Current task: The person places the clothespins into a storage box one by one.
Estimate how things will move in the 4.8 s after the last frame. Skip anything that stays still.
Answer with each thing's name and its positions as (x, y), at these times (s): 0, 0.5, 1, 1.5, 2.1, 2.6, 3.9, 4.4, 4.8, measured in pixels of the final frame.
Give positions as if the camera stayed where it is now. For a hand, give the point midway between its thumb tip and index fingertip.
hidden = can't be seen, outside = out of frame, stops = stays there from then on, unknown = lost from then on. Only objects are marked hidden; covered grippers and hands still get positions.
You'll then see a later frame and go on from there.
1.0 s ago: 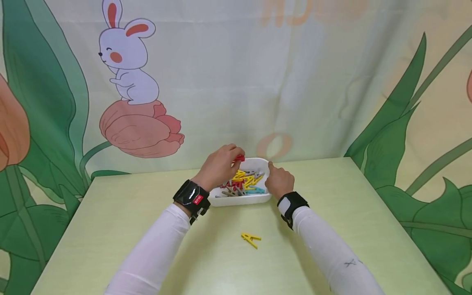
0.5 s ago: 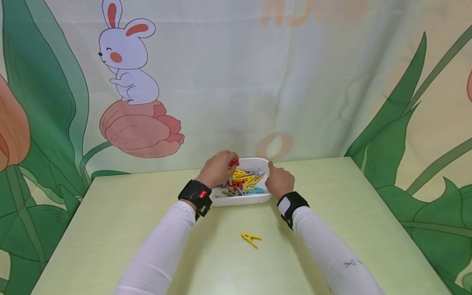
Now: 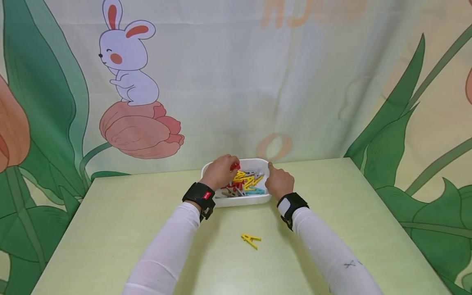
yellow clothespin: (250, 240) (250, 240) (250, 240) (250, 240) (250, 240) (255, 246) (255, 255) (253, 239) (247, 217)
left hand: (234, 166) (236, 166) (240, 165) (256, 194) (254, 228) (254, 239) (249, 242) (246, 228) (242, 209)

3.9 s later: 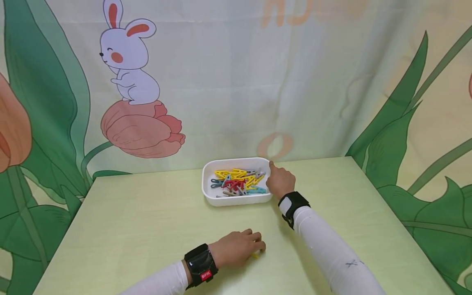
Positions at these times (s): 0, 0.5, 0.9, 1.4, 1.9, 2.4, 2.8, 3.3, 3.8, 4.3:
yellow clothespin: (256, 254) (254, 238) (248, 216) (247, 186) (244, 168) (245, 156) (244, 156) (237, 160) (236, 168) (236, 172)
left hand: (250, 241) (248, 227) (243, 208) (242, 183) (241, 168) (242, 156) (240, 156) (234, 159) (235, 162) (235, 163)

